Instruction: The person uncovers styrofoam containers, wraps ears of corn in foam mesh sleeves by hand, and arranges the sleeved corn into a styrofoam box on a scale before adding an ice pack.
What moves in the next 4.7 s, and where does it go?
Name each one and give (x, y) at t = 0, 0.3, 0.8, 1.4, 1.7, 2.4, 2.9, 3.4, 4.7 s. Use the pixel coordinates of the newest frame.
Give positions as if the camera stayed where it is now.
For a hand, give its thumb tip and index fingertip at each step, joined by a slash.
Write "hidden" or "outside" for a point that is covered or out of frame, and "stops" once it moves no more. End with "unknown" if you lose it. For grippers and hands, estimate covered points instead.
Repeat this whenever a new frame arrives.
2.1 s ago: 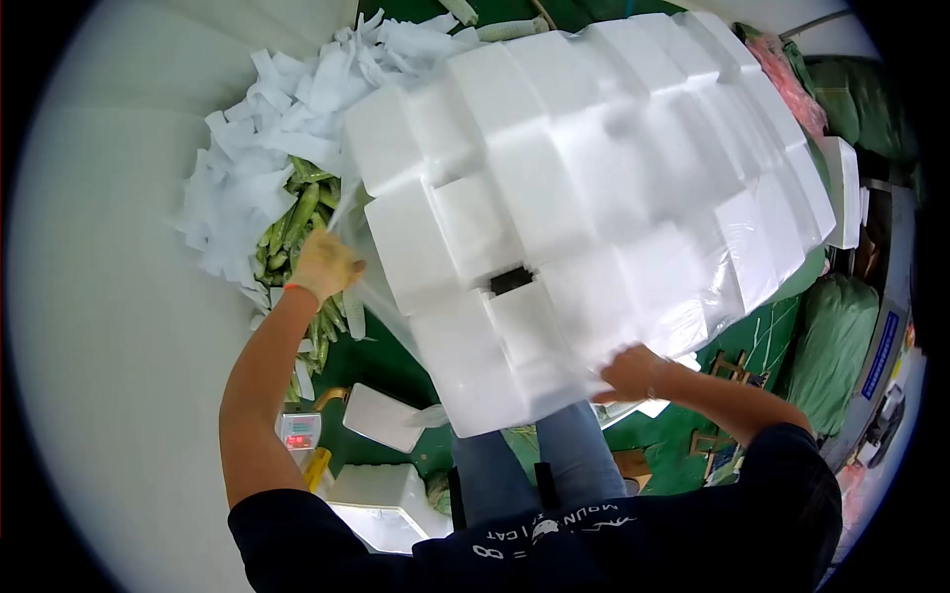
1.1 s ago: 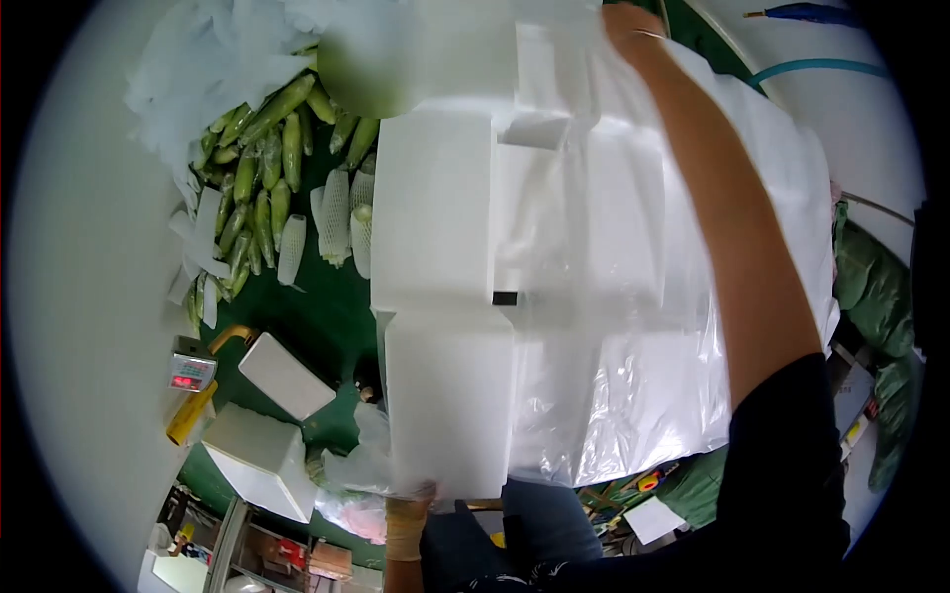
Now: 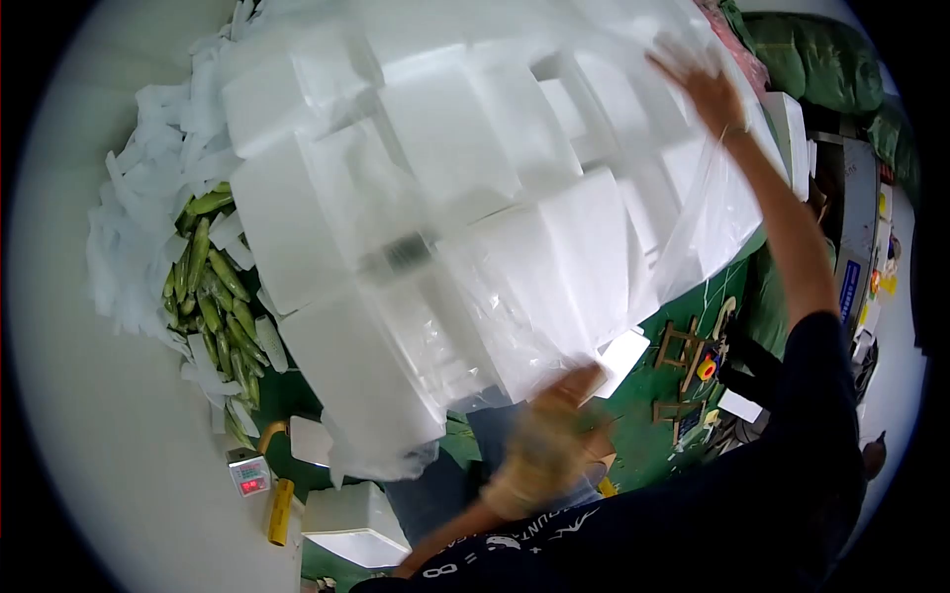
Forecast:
clear plastic cover: (594, 208) (648, 126) (623, 135) (662, 160) (690, 170) (602, 301) (447, 367) (610, 282) (658, 96)
small styrofoam box: hidden hidden hidden hidden hidden (323, 292) (330, 272) (332, 330) (432, 357)
left hand: (610, 429)/(602, 384) (486, 321)/(467, 269) (577, 293)/(572, 250) (643, 259)/(633, 266) (596, 296)/(586, 301) (425, 361)/(406, 349) (294, 347)/(314, 331) (334, 373)/(313, 360) (235, 369)/(226, 348)
right hand: (693, 79)/(652, 52) (718, 24)/outside (623, 269)/(614, 257) (692, 187)/(693, 195) (781, 75)/(786, 76) (505, 342)/(486, 321) (470, 419)/(463, 408) (564, 345)/(566, 313) (755, 295)/(789, 234)

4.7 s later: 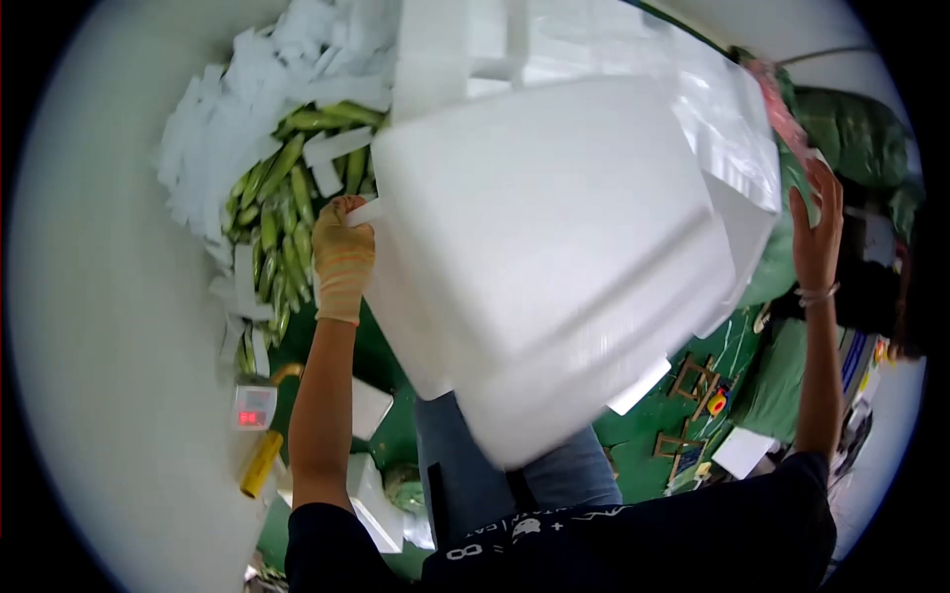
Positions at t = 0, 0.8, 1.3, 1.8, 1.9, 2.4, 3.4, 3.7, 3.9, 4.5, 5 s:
clear plastic cover: (720, 126) (720, 126) (720, 126) (720, 126) (720, 126) (720, 126) (385, 299) (447, 267) (450, 247) stops
small styrofoam box: (549, 267) (600, 179) (627, 256) (590, 215) (504, 112) (565, 198) (342, 438) (336, 412) (327, 406) stops
styrofoam lid: hidden (743, 336) (724, 337) (758, 260) (796, 314) (713, 421) hidden hidden hidden hidden hidden
mesh-sleeved corn ear: hidden hidden hidden hidden hidden hidden (424, 256) (424, 256) (424, 256) (442, 254) (392, 255)
mesh-sleeved corn ear: hidden hidden hidden hidden hidden hidden hidden hidden (407, 244) (407, 244) (383, 246)
left hand: (356, 227)/(353, 205) (462, 166)/(476, 144) (525, 298)/(521, 228) (444, 171)/(438, 151) (437, 175)/(431, 161) (493, 224)/(480, 211) (392, 460)/(391, 459) (380, 434)/(387, 433) (388, 411)/(389, 412) (358, 238)/(337, 231) (377, 273)/(376, 266)
right hand: (793, 197)/(806, 161) (749, 334)/(792, 274) (725, 323)/(765, 266) (866, 321)/(858, 291) (851, 361)/(846, 334) (683, 434)/(675, 429) (419, 318)/(401, 299) (496, 283)/(498, 278) (562, 257)/(555, 239) (426, 249)/(450, 236) (386, 266)/(387, 250)

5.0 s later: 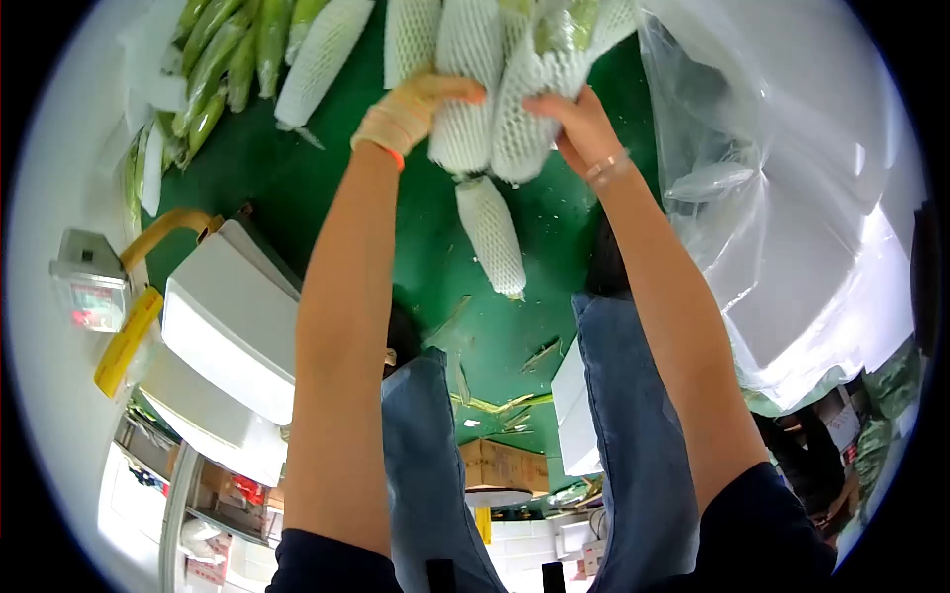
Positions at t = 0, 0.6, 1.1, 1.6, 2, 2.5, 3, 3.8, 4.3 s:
mesh-sleeved corn ear: (322, 62) (322, 62) (322, 62) (335, 57) (314, 162) (191, 366) (200, 375) (196, 368) (197, 378)
mesh-sleeved corn ear: (410, 37) (410, 37) (410, 37) (410, 37) (347, 111) (204, 352) (221, 339) (221, 339) (212, 356)
mesh-sleeved corn ear: hidden (435, 20) (435, 20) (480, 33) (398, 120) (199, 362) (213, 360) (194, 367) (199, 351)
mesh-sleeved corn ear: (537, 92) (225, 358) hidden hidden hidden hidden hidden hidden hidden
mesh-sleeved corn ear: (465, 82) (217, 369) hidden hidden hidden hidden hidden hidden hidden
mesh-sleeved corn ear: (512, 59) (227, 363) hidden hidden hidden hidden hidden hidden hidden
left hand: (471, 104)/(468, 89) (218, 389)/(219, 381) (189, 341)/(156, 330) (358, 54)/(325, 45) (310, 201)/(317, 175) (209, 387)/(199, 378) (274, 452)/(251, 445) (232, 400)/(202, 381) (203, 391)/(207, 377)
right hand: (528, 105)/(533, 74) (213, 388)/(223, 347) (283, 246)/(278, 191) outside (386, 162)/(398, 125) (229, 419)/(202, 384) (331, 506)/(302, 480) (207, 387)/(183, 369) (212, 368)/(184, 336)

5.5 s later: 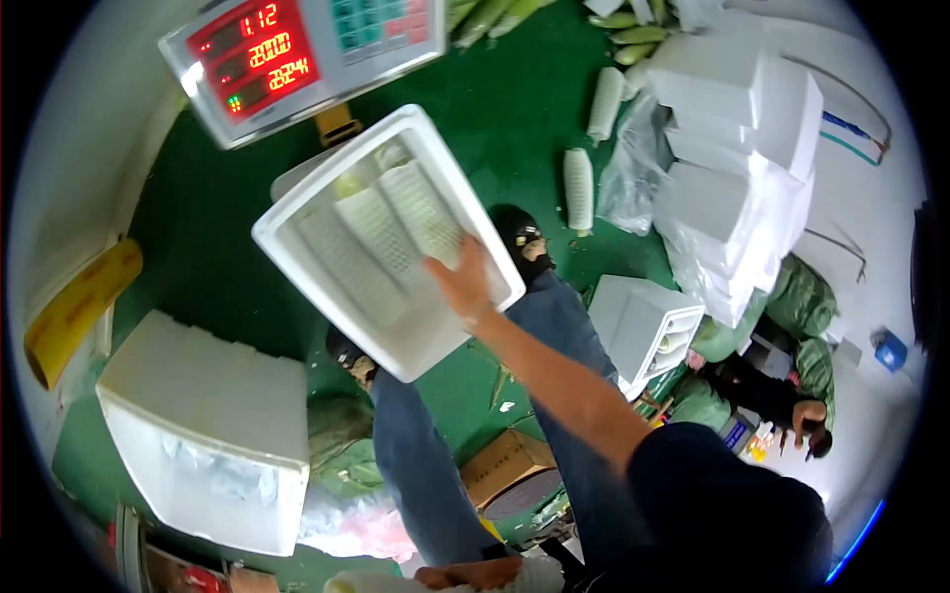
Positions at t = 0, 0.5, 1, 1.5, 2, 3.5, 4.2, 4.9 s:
mesh-sleeved corn ear: (371, 584) (454, 530) (552, 440) (559, 449) (525, 537) (349, 264) stops
mesh-sleeved corn ear: hidden hidden hidden hidden hidden (382, 217) (408, 213) (428, 210)
mesh-sleeved corn ear: (423, 215) (416, 228) (572, 115) (572, 106) stops
mesh-sleeved corn ear: (606, 104) (606, 104) (606, 104) (617, 99) (405, 194) hidden hidden hidden
ice pack: hidden hidden hidden hidden hidden hidden (211, 441) (458, 300)
left hand: (313, 426)/(297, 411) (422, 389)/(386, 380) (552, 344)/(512, 353) (564, 384)/(533, 394) (542, 497)/(523, 489) (215, 466)/(200, 475) (211, 451)/(205, 456) (461, 347)/(445, 309)
right hand: (427, 265)/(463, 236) (440, 278)/(463, 255) (569, 124)/(585, 115) (607, 108)/(622, 106) (423, 241)/(438, 186) (390, 238)/(391, 185) (384, 212)/(371, 170) (608, 336)/(604, 315)

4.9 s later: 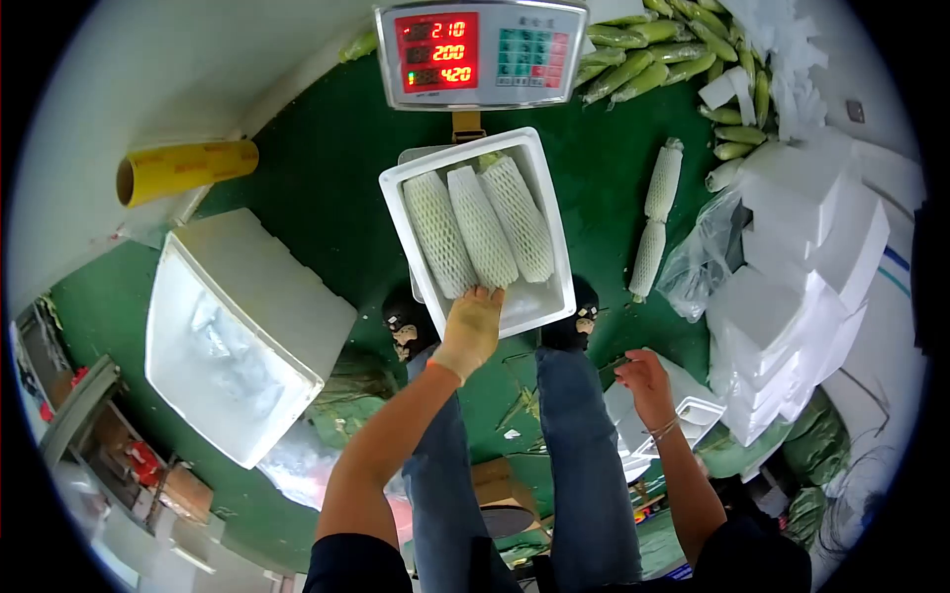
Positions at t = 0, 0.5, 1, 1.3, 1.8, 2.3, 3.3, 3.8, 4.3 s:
small styrofoam box: (478, 237) (472, 238) (635, 367) (686, 456) (667, 446) (672, 435) (672, 435) hidden hidden
ice pack: (512, 307) (489, 305) (489, 305) hidden hidden hidden hidden hidden hidden
white foam mesh sleeve: hidden hidden hidden hidden hidden hidden (623, 2) outside (639, 121)
left hand: (500, 338)/(501, 303) (400, 265)/(409, 253) (635, 376)/(628, 368) (743, 452)/(747, 437) (731, 437)/(736, 420) unknown
right hand: (623, 372)/(627, 354) (494, 318)/(514, 313) (615, 455)/(613, 448) (669, 471)/(665, 462) (675, 454)/(671, 445) (797, 324)/(793, 322) (724, 249)/(727, 236) (598, 13)/outside (623, 91)/(623, 91)

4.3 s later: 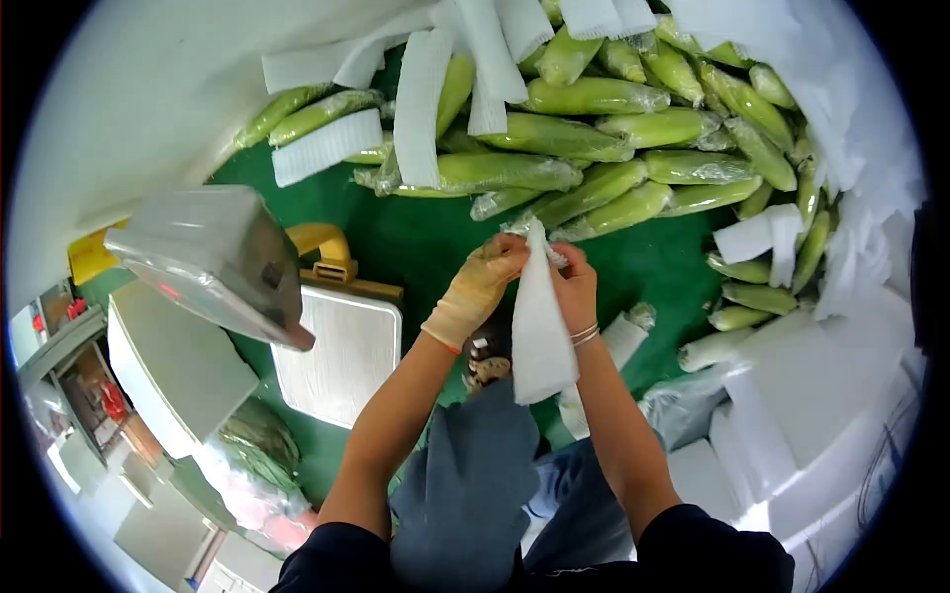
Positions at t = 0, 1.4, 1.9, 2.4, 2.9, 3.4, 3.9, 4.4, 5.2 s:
white foam mesh sleeve: (540, 319) (577, 307) (619, 356) (594, 342) stops
plastic-wrapped green corn ear: (497, 172) (583, 312) (620, 355) (602, 339) stops
white foam mesh sleeve: (420, 107) (420, 107) (447, 120) (549, 325) (507, 208) (507, 340) (524, 212) (630, 349) (639, 362)
plastic-wrapped green corn ear: (586, 196) (586, 196) (586, 196) (586, 196) (586, 196) (579, 275) (514, 217) (632, 351) (639, 362)
white foam mesh sleeve: (750, 236) (750, 236) (750, 236) (750, 236) (750, 236) (750, 236) (750, 236) (752, 227) (550, 259)
left hand: (526, 260)/(530, 248) (558, 272)/(552, 272) (601, 382)/(609, 336) (557, 270)/(562, 257) (540, 215)/(539, 199) (553, 340)/(559, 313) (515, 197)/(510, 181) (639, 369)/(637, 336) (595, 243)/(588, 229)
right hand: (541, 253)/(550, 247) (586, 288)/(579, 290) (413, 100)/(429, 64) (569, 263)/(566, 260) (562, 229)/(559, 225) (600, 328)/(591, 324) (576, 215)/(579, 225) (783, 236)/(804, 219) (613, 258)/(604, 260)

